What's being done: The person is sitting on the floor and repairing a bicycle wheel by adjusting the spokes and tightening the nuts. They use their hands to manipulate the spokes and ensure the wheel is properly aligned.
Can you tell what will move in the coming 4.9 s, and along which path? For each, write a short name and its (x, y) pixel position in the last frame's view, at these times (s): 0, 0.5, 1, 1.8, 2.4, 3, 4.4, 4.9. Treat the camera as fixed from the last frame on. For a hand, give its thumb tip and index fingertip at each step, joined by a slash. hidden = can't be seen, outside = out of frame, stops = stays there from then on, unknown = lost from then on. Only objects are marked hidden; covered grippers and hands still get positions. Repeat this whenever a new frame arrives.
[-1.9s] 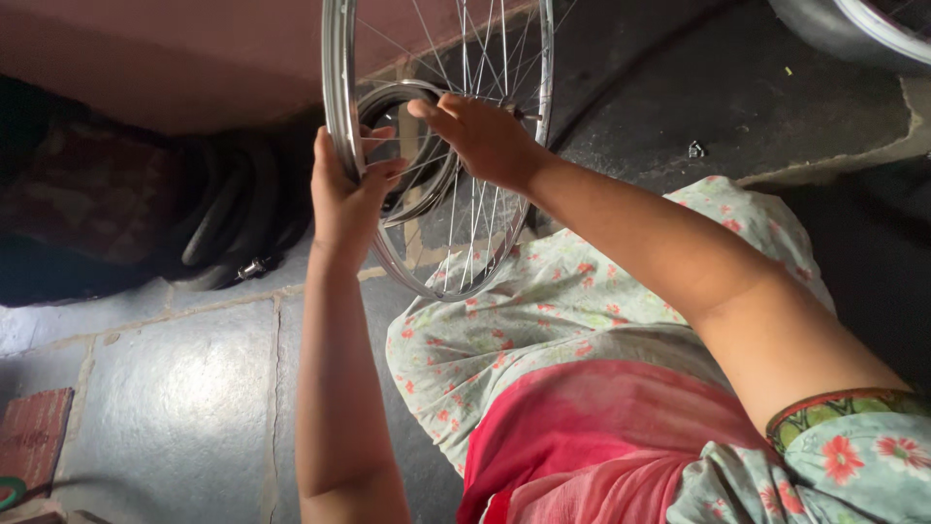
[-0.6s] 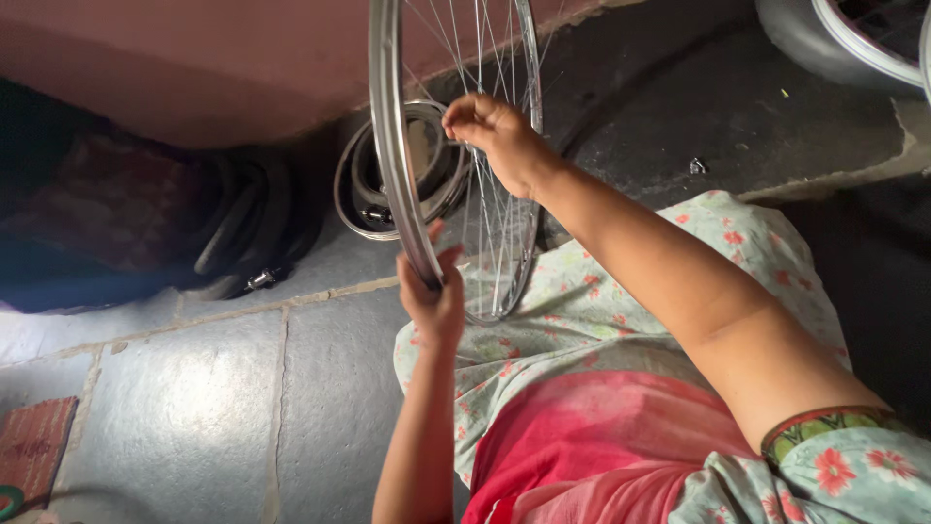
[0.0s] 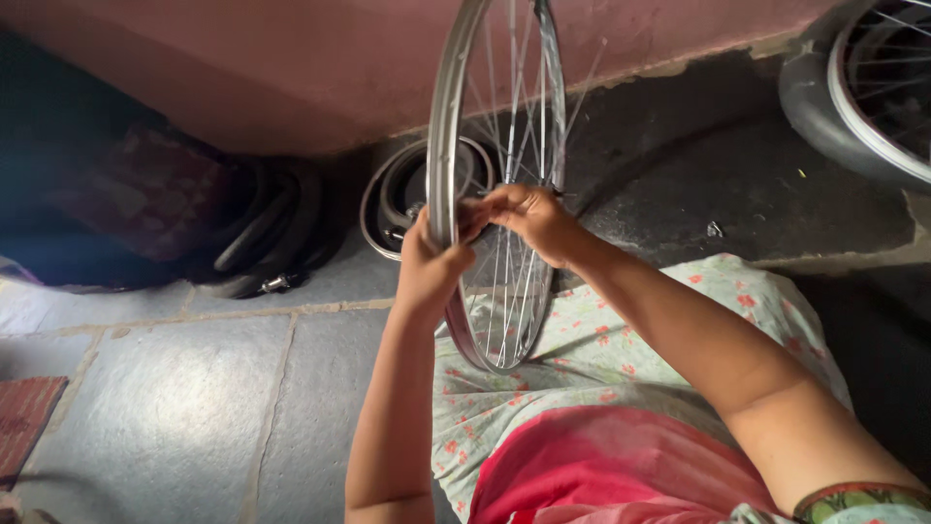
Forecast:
silver spoked bicycle wheel: (500, 175) (485, 198) (496, 184) (494, 179) (518, 189) (537, 181) (527, 191) (520, 188)
small metal spoke nipple: hidden hidden hidden (709, 239) hidden hidden (587, 244) hidden
left hand: (466, 254)/(472, 209) (442, 337)/(434, 292) (460, 329)/(449, 282) (489, 307)/(477, 276) (597, 265)/(584, 235) (584, 243)/(592, 238) (577, 245)/(584, 238) (575, 242)/(585, 234)
right hand: (487, 215)/(480, 213) (695, 199)/(696, 184) (733, 249)/(741, 239) (709, 219)/(709, 217) (577, 347)/(572, 339) (590, 356)/(586, 349) (601, 254)/(592, 239) (584, 251)/(581, 239)

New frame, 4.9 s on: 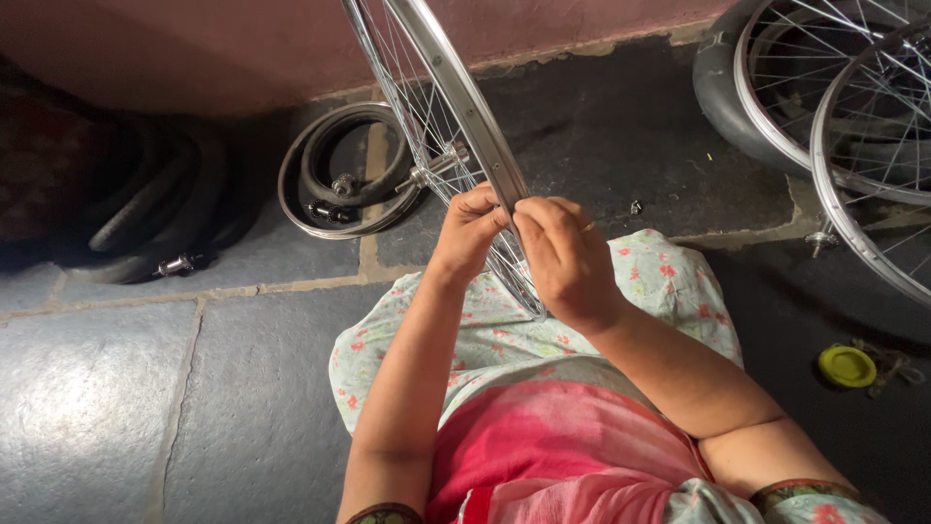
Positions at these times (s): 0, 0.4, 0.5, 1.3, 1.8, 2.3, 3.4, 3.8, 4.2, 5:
silver spoked bicycle wheel: (454, 153) (452, 154) (452, 156) (455, 156) (454, 157) (449, 149) (443, 158) (433, 159) (448, 158) (422, 152)
left hand: (510, 212)/(519, 204) (510, 212)/(520, 204) (510, 213)/(519, 205) (509, 213)/(519, 205) (509, 223)/(516, 210) (511, 218)/(524, 217) (498, 236)/(507, 241) (484, 239)/(485, 245) (484, 234)/(493, 241) (484, 255)/(423, 208)
right hand: (521, 220)/(518, 207) (520, 215)/(519, 201) (520, 216)/(519, 202) (523, 215)/(522, 202) (534, 240)/(524, 219) (540, 243)/(520, 222) (531, 301)/(524, 258) (521, 310)/(522, 259) (515, 313)/(506, 266) (484, 345)/(457, 296)

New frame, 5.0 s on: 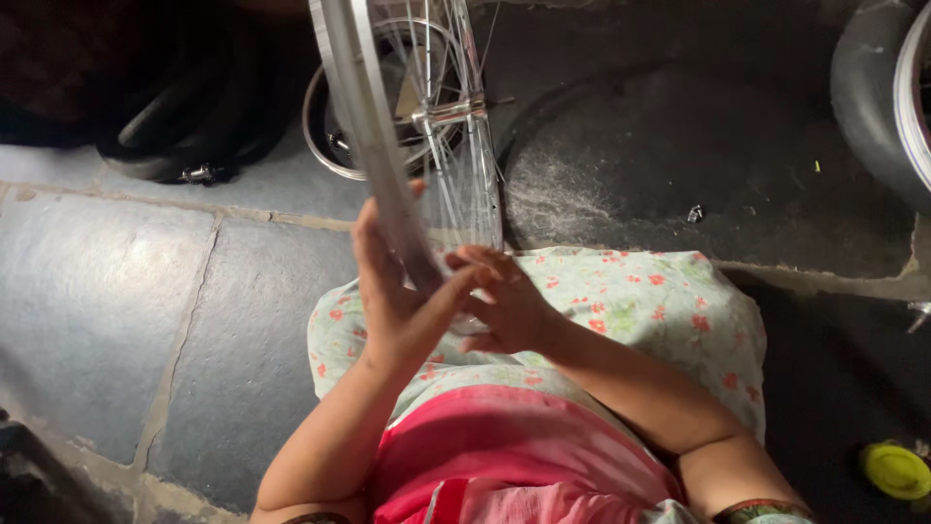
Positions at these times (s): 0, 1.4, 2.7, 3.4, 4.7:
silver spoked bicycle wheel: (419, 119) (454, 80) (488, 134) (464, 136) (400, 126)
left hand: (465, 268)/(396, 201) (347, 153)/(326, 85) (423, 288)/(413, 246) (399, 291)/(353, 222) (358, 260)/(345, 218)
right hand: (460, 353)/(443, 292) (498, 233)/(484, 223) (464, 137)/(457, 126) (442, 149)/(438, 143) (728, 204)/(737, 205)

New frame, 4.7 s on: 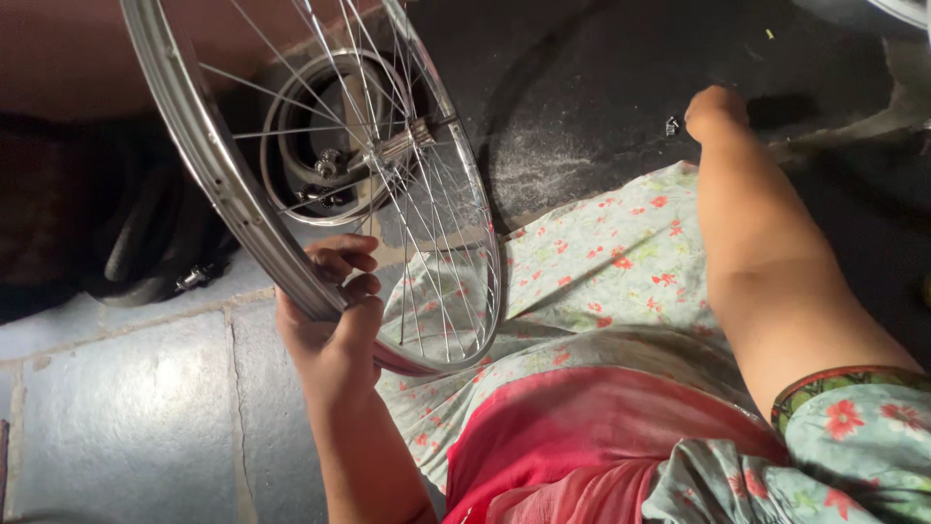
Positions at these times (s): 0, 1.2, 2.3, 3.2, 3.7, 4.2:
silver spoked bicycle wheel: (356, 154) (360, 123) (368, 134) (424, 138) (431, 135) (411, 151)
left hand: (369, 298)/(340, 264) (394, 314)/(379, 268) (435, 263)/(423, 235) (490, 209)/(495, 197) (503, 215)/(511, 217) (474, 195)/(481, 186)
right hand: (694, 103)/(702, 101) (675, 125)/(681, 116) (566, 173)/(562, 172) (536, 316)/(526, 312) (548, 329)/(539, 327) (571, 219)/(566, 212)

